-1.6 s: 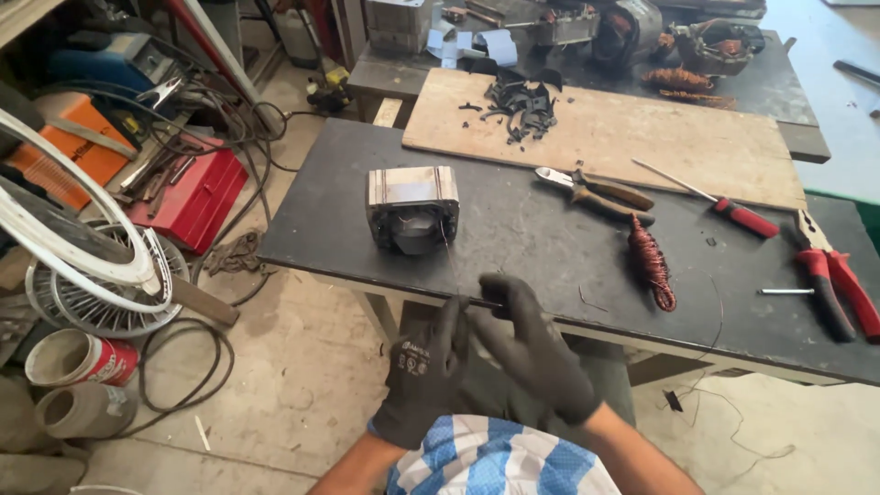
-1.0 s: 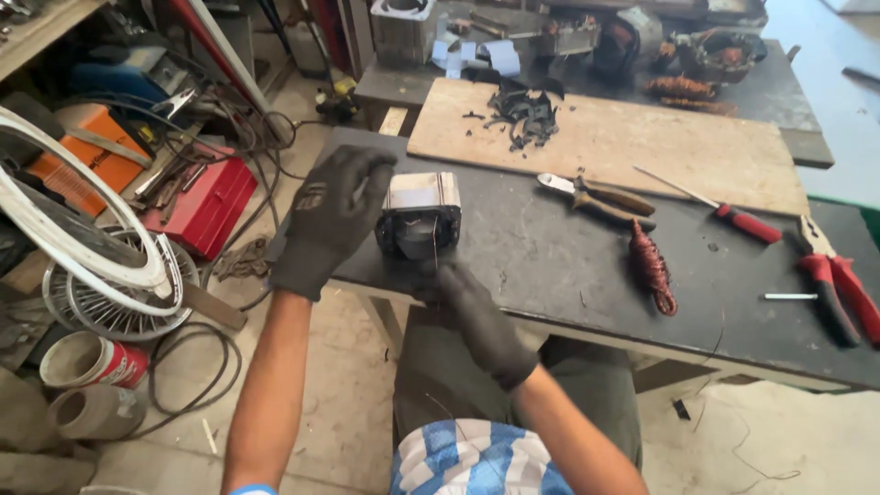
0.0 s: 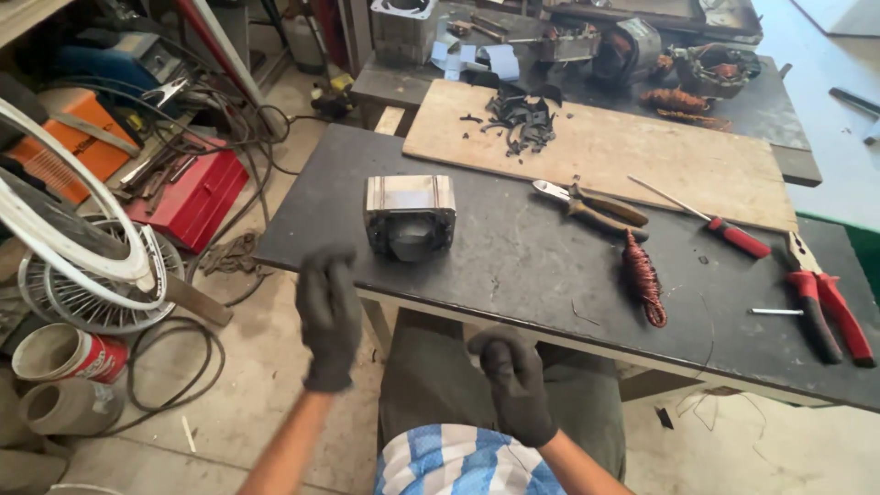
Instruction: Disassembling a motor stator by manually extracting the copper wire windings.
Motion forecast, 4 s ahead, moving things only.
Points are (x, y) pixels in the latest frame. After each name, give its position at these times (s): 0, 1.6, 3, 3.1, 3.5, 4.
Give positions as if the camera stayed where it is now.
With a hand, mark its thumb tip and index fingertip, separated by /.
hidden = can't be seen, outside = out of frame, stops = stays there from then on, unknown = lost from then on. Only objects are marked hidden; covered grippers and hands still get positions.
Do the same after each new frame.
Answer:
wound copper wire bundle: (642, 278) (642, 278) (547, 357) (545, 360) (552, 370) (543, 367)
thin copper wire strand: hidden hidden (536, 340) (545, 344) (548, 456) (560, 397)
right hand: (492, 343)/(471, 349) (690, 255)/(661, 228) (553, 382)/(573, 331) (551, 388)/(569, 335) (565, 398)/(568, 350) (555, 391)/(574, 353)

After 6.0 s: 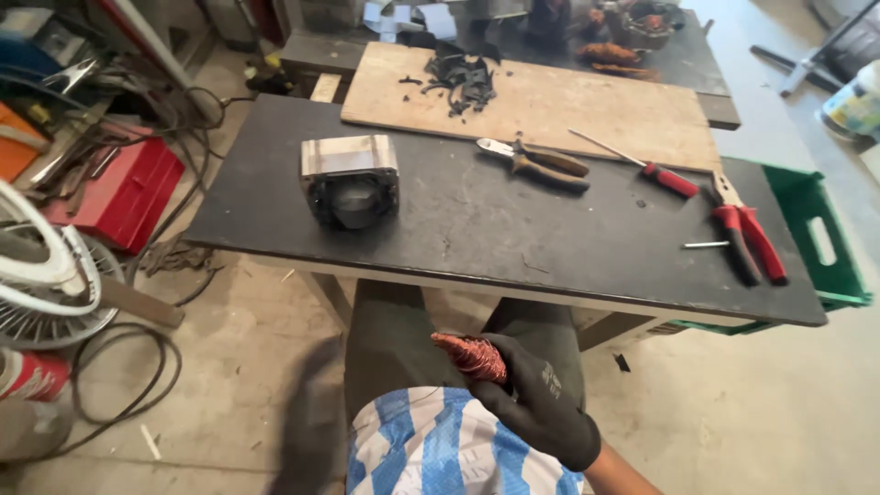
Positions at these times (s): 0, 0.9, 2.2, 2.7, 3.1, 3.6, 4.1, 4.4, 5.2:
wound copper wire bundle: (473, 357) (512, 387) (492, 359) (491, 364) (483, 353) (481, 349) (473, 348) (467, 332) (461, 334)
left hand: outside/(381, 437) (492, 377)/(516, 366) (483, 351)/(500, 338) (487, 357)/(500, 349) (483, 351)/(497, 341) (475, 346)/(484, 345) (475, 348)/(485, 342) (468, 330)/(471, 320) (457, 331)/(474, 323)
right hand: (476, 382)/(473, 340) (515, 375)/(538, 425) (488, 355)/(452, 327) (491, 362)/(463, 340) (496, 369)/(487, 384) (494, 339)/(485, 386) (511, 347)/(479, 393) (485, 358)/(480, 321) (508, 366)/(514, 394)

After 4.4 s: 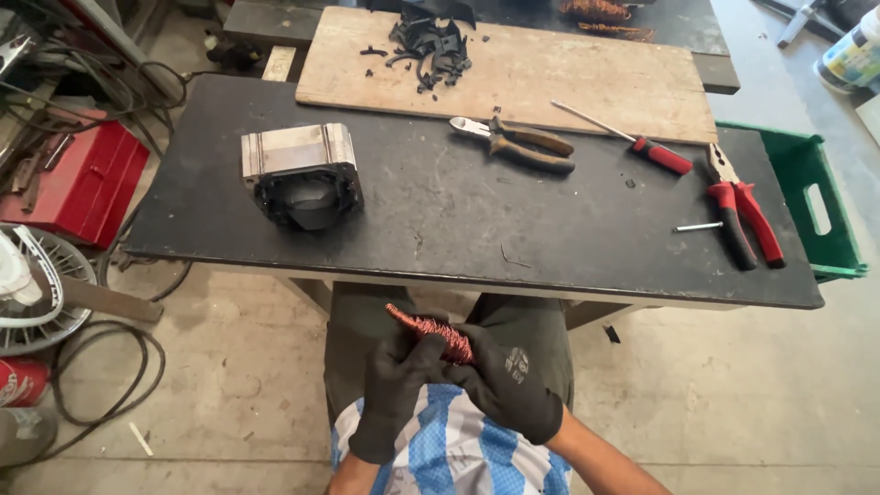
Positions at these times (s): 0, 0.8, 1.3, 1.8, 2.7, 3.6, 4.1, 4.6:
left hand: (439, 333)/(443, 320) (423, 339)/(446, 324) (441, 336)/(442, 330) (441, 342)/(446, 351) (454, 355)/(458, 342) (456, 349)/(458, 356) (456, 355)/(454, 358) (461, 359)/(465, 351)
right hand: (455, 367)/(451, 324) (484, 369)/(490, 398) (486, 370)/(475, 348) (482, 374)/(473, 360) (477, 379)/(494, 403) (484, 359)/(504, 401) (475, 371)/(491, 393) (484, 374)/(502, 404)

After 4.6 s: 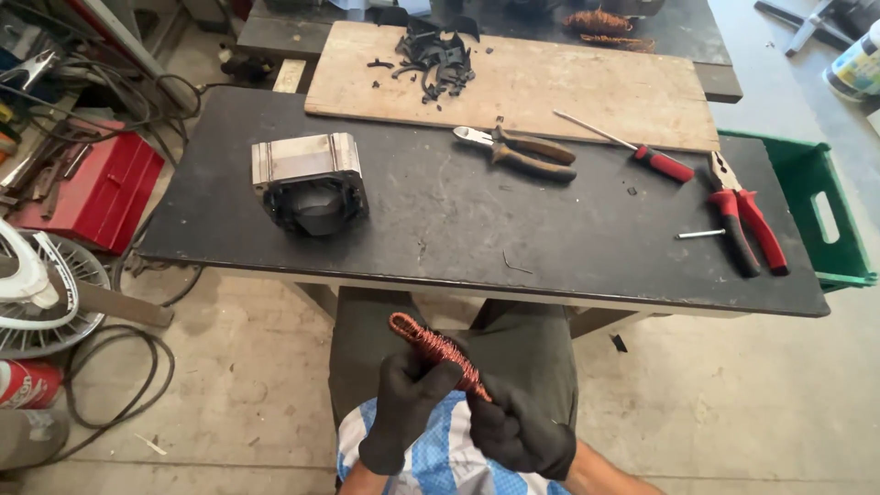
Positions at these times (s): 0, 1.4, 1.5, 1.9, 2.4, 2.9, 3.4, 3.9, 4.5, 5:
wound copper wire bundle: (440, 353) (434, 339) (444, 351) (444, 339) (479, 400) (503, 387) (487, 459) (489, 376) stops
left hand: (458, 364)/(463, 355) (449, 347)/(449, 353) (452, 355)/(454, 350) (465, 351)/(461, 356) (428, 363)/(449, 363) (456, 395)/(462, 404) (458, 372)/(445, 348) (465, 349)/(474, 342) (454, 309)/(470, 309) (472, 331)/(477, 338)
right hand: (483, 380)/(500, 410) (474, 383)/(474, 380) (478, 385)/(498, 409) (459, 389)/(473, 324) (500, 416)/(482, 403) (534, 385)/(520, 388) (530, 427)/(498, 396) (510, 382)/(476, 354) (503, 394)/(506, 371) (481, 382)/(442, 351)

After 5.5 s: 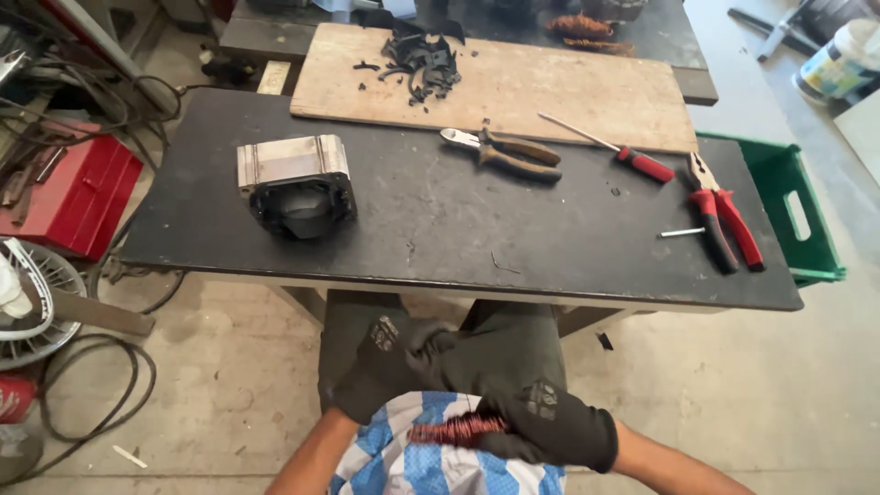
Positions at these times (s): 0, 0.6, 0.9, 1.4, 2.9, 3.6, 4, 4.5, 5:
wound copper wire bundle: (461, 430) (482, 371) (467, 438) (470, 414) (465, 351) (468, 358) (458, 345) (454, 343) (452, 380)
left hand: (450, 349)/(453, 353) (454, 368)/(461, 377) (451, 366)/(455, 356) (450, 353)/(454, 363) (458, 359)/(471, 335) (455, 367)/(476, 339) (457, 357)/(465, 345) (454, 345)/(461, 332) (454, 353)/(464, 343)
right hand: (485, 430)/(475, 402) (485, 386)/(477, 360) (507, 412)/(475, 397) (518, 393)/(470, 383) (486, 381)/(473, 377) (502, 357)/(505, 408) (488, 366)/(471, 361) (464, 374)/(459, 338) (484, 406)/(493, 418)

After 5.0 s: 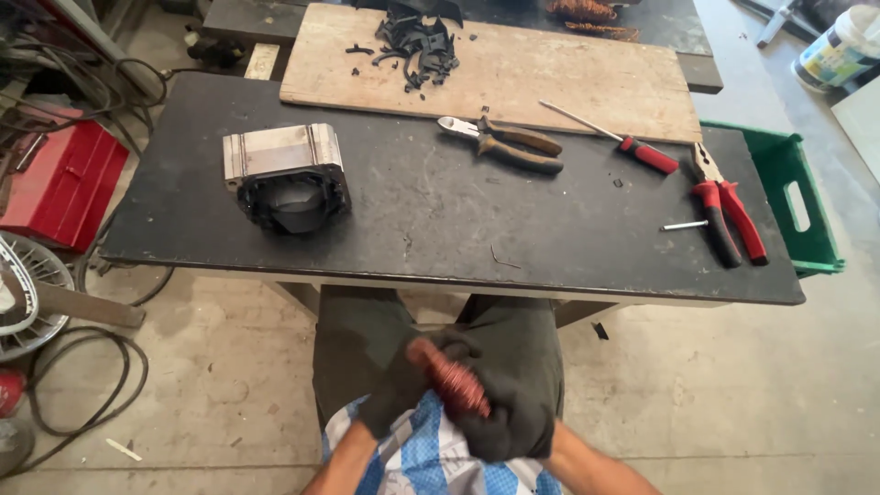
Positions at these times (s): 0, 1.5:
wound copper wire bundle: (452, 377) (494, 401)
left hand: (455, 351)/(464, 340) (468, 366)/(468, 334)
right hand: (485, 403)/(494, 415) (515, 416)/(461, 380)

